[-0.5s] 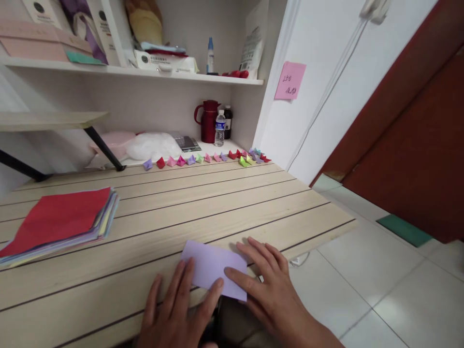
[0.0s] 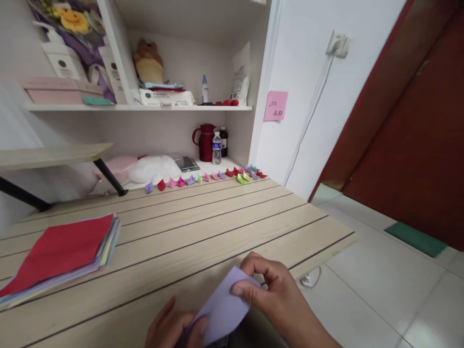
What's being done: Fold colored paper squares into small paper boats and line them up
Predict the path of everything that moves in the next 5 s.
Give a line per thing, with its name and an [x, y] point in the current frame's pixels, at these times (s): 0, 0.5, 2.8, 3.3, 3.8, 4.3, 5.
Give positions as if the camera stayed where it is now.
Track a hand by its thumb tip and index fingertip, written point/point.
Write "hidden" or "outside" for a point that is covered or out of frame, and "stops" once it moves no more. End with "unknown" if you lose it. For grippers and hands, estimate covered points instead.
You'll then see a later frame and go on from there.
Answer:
lavender paper sheet: [223, 307] [222, 281] [206, 266] [204, 277] [198, 279] [187, 306] hidden
right hand: [230, 284]/[243, 294] [226, 281]/[227, 288] [221, 264]/[227, 249] [237, 240]/[228, 226] [230, 244]/[226, 240] [225, 293]/[217, 301] [231, 327]/[221, 285]

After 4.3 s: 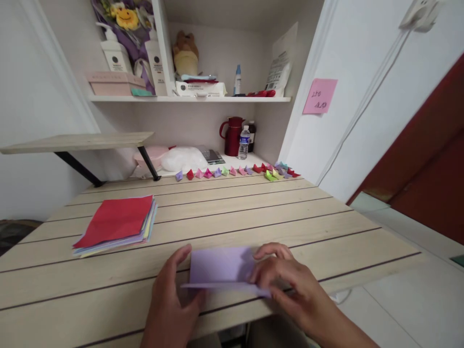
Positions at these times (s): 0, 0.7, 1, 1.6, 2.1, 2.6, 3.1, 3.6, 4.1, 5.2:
lavender paper sheet: [222, 270] [228, 270] [224, 257] [228, 262] [243, 238] [234, 236] [257, 227] [250, 233] [227, 253] [245, 273]
lavender paper sheet: [222, 287] hidden hidden [197, 259] [214, 257] [211, 260] [146, 224] [122, 205] stops
left hand: [193, 285]/[188, 252] [200, 297]/[204, 284] [198, 286]/[191, 266] [189, 280]/[190, 279] [189, 283]/[190, 277] [190, 289]/[196, 283] [75, 233]/[84, 219] [93, 226]/[71, 206] [211, 237]/[204, 248] unknown
right hand: [262, 284]/[256, 290] [268, 318]/[256, 275] [265, 277]/[265, 287] [257, 279]/[277, 286] [262, 257]/[270, 264] [255, 263]/[271, 269] [267, 252]/[280, 265] [261, 257]/[270, 262] [255, 272]/[266, 274] [264, 262]/[258, 238]

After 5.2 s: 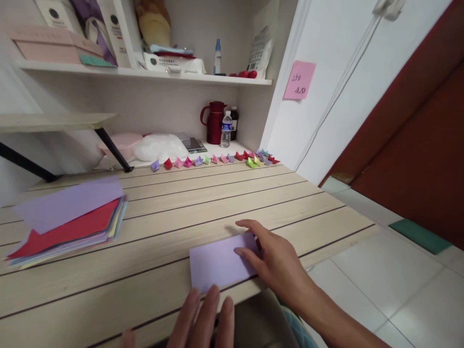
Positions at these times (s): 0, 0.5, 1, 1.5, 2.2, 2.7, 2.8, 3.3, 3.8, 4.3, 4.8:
lavender paper sheet: [223, 262] [231, 261] [234, 263] [234, 262] [233, 267] [232, 286] [231, 284] [222, 275] [210, 271] [207, 274] [208, 268]
right hand: [242, 249]/[237, 226] [255, 293]/[246, 261] [250, 303]/[232, 281] [294, 291]/[269, 266] [272, 282]/[267, 278] [278, 296]/[255, 291] [272, 295]/[253, 294] [255, 281]/[248, 285] [207, 274]/[216, 264] [204, 273]/[209, 270] [204, 262]/[211, 261]

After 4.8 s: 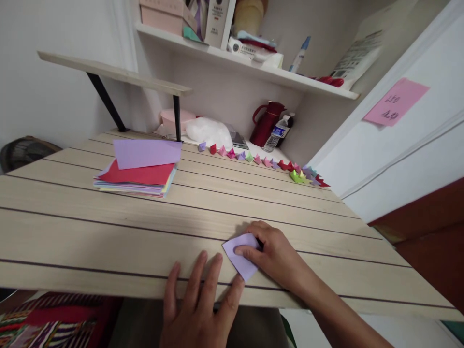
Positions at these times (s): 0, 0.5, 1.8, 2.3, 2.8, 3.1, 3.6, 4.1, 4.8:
left hand: [236, 304]/[242, 279] [239, 303]/[243, 279] [231, 286]/[237, 259] [234, 286]/[236, 259] [232, 284]/[236, 259] [232, 283]/[235, 259] [234, 294]/[238, 261] [200, 289]/[235, 259] [199, 287]/[238, 261]
right hand: [238, 248]/[246, 250] [237, 246]/[245, 249] [236, 248]/[240, 250] [237, 246]/[239, 251] [237, 243]/[239, 249] [237, 244]/[240, 250] [238, 246]/[240, 240] [253, 323]/[248, 276] [274, 302]/[258, 271]

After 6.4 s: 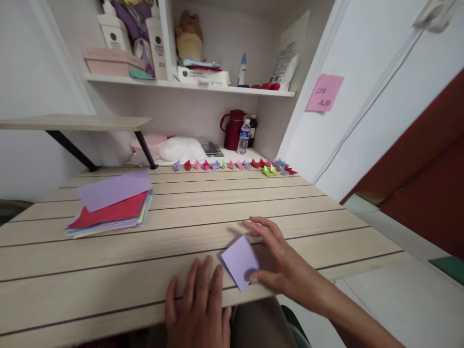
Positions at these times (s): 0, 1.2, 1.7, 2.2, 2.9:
lavender paper sheet: [241, 261] [231, 273] [226, 270] stops
right hand: [252, 271]/[243, 228] [260, 278]/[241, 277] [250, 275]/[249, 272] [241, 255]/[248, 259] [243, 256]/[250, 257]

